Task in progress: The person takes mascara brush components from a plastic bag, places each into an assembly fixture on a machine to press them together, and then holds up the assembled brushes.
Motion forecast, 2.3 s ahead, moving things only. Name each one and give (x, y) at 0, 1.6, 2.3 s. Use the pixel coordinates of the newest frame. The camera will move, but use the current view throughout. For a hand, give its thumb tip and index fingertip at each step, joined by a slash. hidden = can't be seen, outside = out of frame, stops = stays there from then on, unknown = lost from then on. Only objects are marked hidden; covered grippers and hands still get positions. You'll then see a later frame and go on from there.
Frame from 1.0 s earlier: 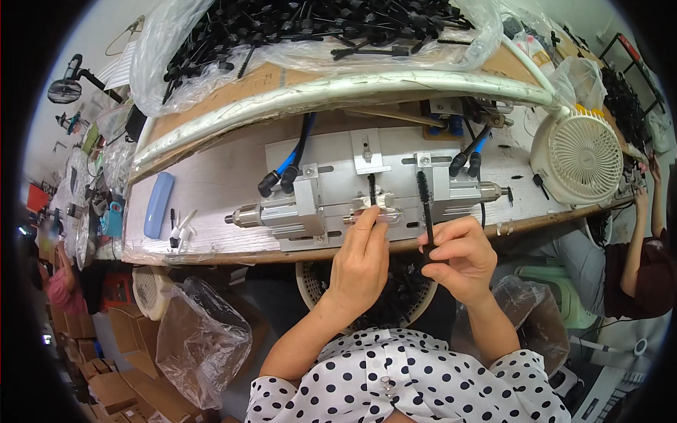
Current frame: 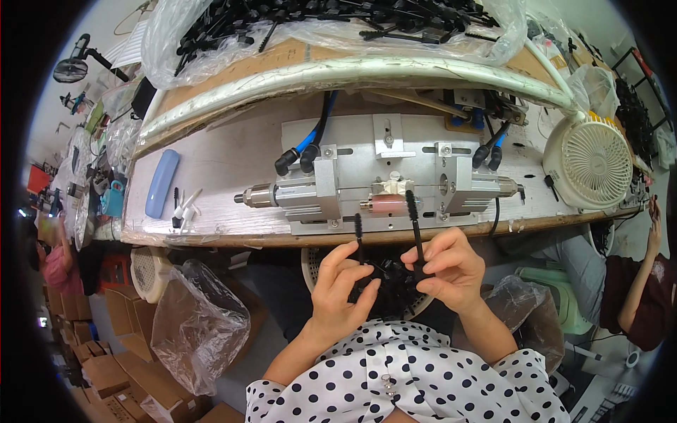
black mascara brush: (360, 245) (380, 234) (380, 243)
black mascara brush: (417, 235) (388, 269) (380, 270)
left hand: (374, 281)/(368, 269) (384, 280)/(390, 269) (384, 281)/(382, 279)
right hand: (414, 289)/(423, 271) (395, 317)/(402, 299) (385, 321)/(392, 298)

